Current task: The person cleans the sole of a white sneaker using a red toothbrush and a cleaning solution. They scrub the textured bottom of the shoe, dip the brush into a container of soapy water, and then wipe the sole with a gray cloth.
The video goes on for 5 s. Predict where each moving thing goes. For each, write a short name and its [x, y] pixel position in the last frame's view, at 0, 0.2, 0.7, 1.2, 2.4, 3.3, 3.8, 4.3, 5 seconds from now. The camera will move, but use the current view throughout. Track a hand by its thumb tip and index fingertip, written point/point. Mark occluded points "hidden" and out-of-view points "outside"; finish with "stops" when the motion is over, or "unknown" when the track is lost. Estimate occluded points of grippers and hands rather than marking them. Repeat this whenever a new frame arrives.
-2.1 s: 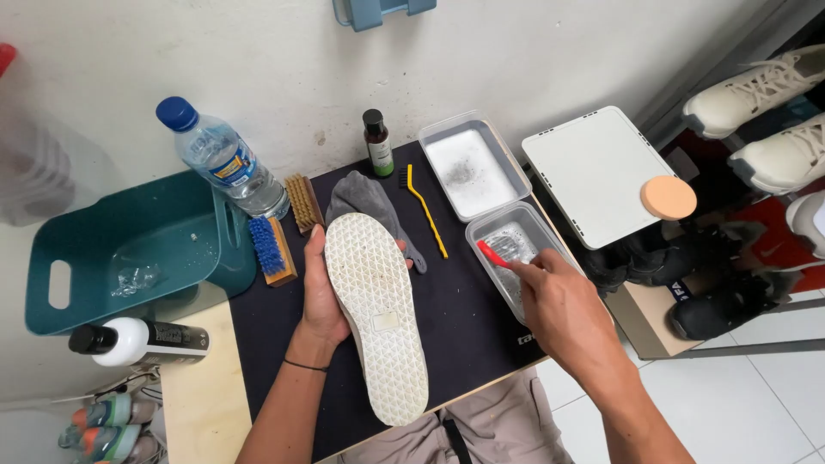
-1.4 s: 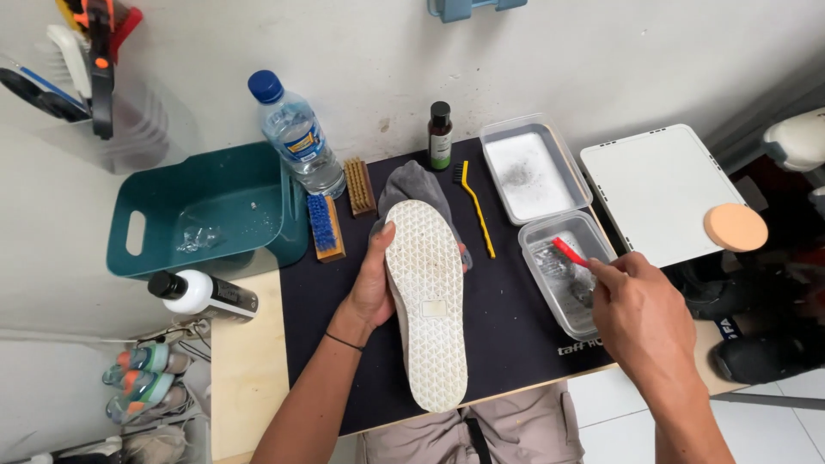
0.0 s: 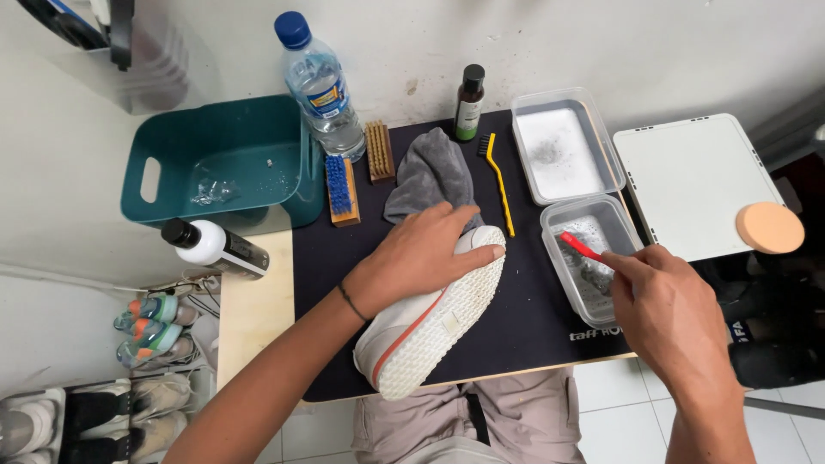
white sneaker: [432, 313] [464, 304] [444, 307] [442, 297] [430, 292] [395, 296] [400, 300] stops
red toothbrush: [606, 262] [610, 259] [616, 260] [620, 264] [624, 271] [493, 301] [478, 306] [480, 310] [477, 322]
left hand: [498, 250]/[477, 213] [502, 363]/[487, 255] [425, 348]/[421, 273] [448, 356]/[435, 279] [423, 343]/[370, 281] [396, 341]/[343, 304] [396, 346]/[346, 314] stops
right hand: [623, 277]/[607, 256] [628, 273]/[610, 253] [631, 273]/[610, 251] [634, 278]/[613, 257] [628, 281]/[620, 257] [448, 302]/[470, 306] [427, 308]/[457, 313] [433, 308]/[461, 319] [430, 315]/[457, 331]

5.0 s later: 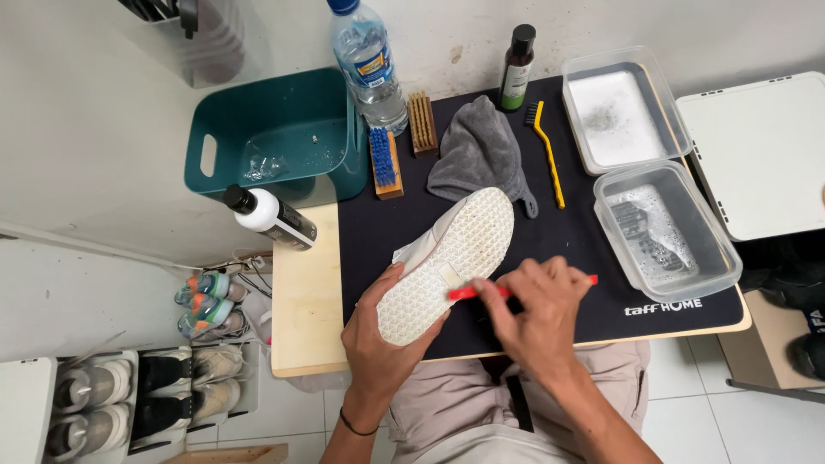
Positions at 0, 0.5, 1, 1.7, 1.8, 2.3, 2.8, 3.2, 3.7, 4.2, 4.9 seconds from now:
red toothbrush: [522, 287] [528, 284] [542, 279] [545, 278] [528, 286] [524, 288] [523, 292] [532, 290] [524, 286] [516, 293] [518, 303]
right hand: [473, 280]/[501, 297] [481, 272]/[510, 296] [500, 265]/[523, 292] [503, 261]/[525, 287] [482, 275]/[509, 299] [479, 277]/[504, 302] [477, 282]/[505, 306] [491, 275]/[517, 304] [479, 276]/[501, 299] [471, 283]/[494, 308] [477, 289]/[499, 318]

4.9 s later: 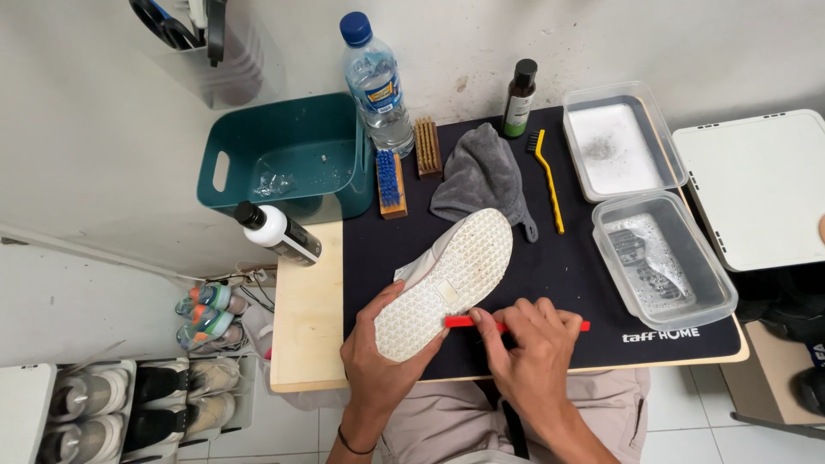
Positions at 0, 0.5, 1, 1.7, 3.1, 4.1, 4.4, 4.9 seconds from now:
red toothbrush: [516, 324] [514, 323] [510, 331] [513, 330] [531, 310] [530, 313] [527, 319] [519, 324]
right hand: [476, 309]/[496, 339] [475, 306]/[500, 338] [470, 314]/[495, 343] [473, 314]/[499, 341] [504, 289]/[523, 318] [502, 294]/[527, 329] [493, 303]/[522, 338] [483, 307]/[511, 341]

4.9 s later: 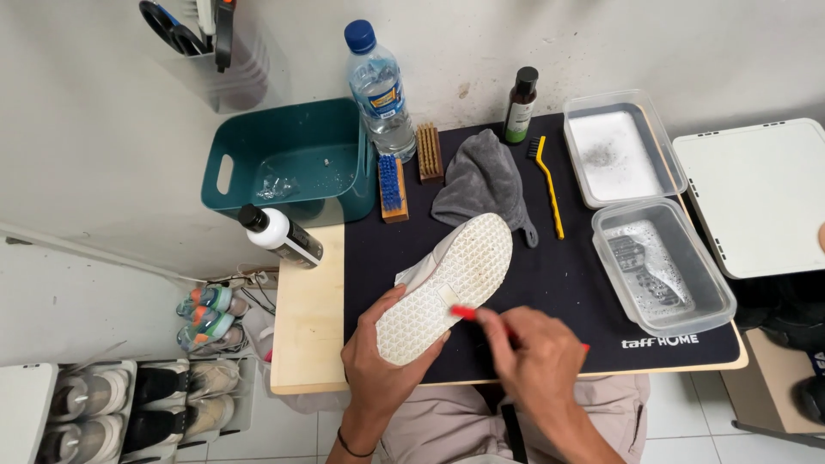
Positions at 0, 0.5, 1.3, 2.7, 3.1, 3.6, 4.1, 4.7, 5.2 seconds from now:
red toothbrush: [518, 329] [514, 329] [507, 334] [513, 320] [523, 314] [538, 317] [571, 295] [695, 210] [634, 161]
right hand: [483, 311]/[510, 345] [480, 312]/[503, 340] [473, 320]/[499, 347] [479, 306]/[499, 330] [494, 297]/[511, 322] [504, 297]/[527, 326] [567, 302]/[560, 289] [701, 218]/[685, 207] [648, 162]/[627, 169]

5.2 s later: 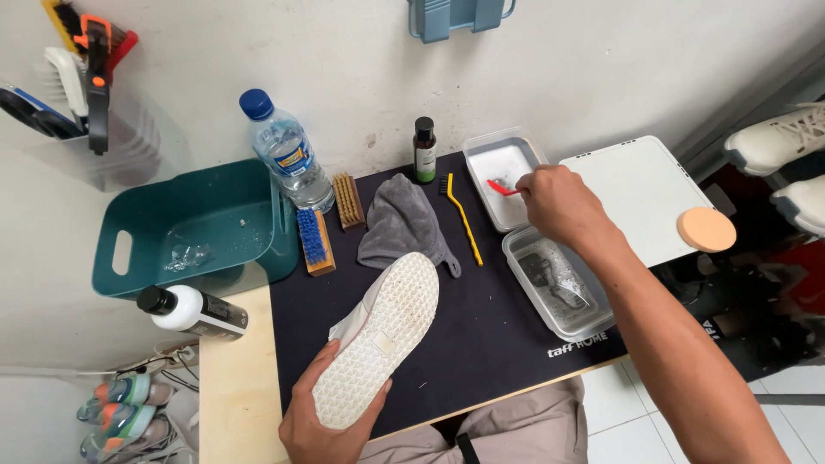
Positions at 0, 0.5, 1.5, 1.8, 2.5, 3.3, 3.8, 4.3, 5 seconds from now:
red toothbrush: [526, 189] [532, 181] [588, 270] [562, 279] [549, 283] [422, 303] [434, 290] [436, 289] [443, 292]
right hand: [536, 190]/[522, 196] [538, 181]/[525, 179] [592, 277]/[580, 266] [573, 282]/[557, 275] [540, 288]/[535, 273] [381, 326]/[402, 321] [393, 304]/[416, 305] [399, 295]/[417, 301] [404, 293]/[423, 303]

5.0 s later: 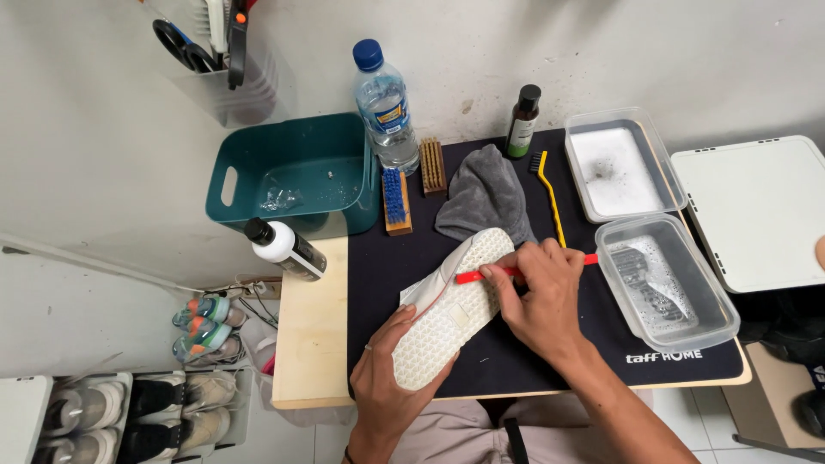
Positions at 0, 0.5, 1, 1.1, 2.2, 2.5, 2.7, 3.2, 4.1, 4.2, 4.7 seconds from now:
red toothbrush: [526, 269] [525, 278] [508, 285] [520, 267] [527, 263] [522, 270] [526, 268] [524, 276] [530, 282] [509, 305] [733, 293]
right hand: [485, 264]/[503, 278] [482, 279]/[499, 291] [465, 298]/[491, 302] [476, 280]/[498, 280] [487, 273]/[502, 273] [479, 282]/[494, 281] [486, 277]/[498, 277] [485, 284]/[496, 286] [491, 290]/[497, 291] [469, 321]/[479, 319] [698, 269]/[700, 272]

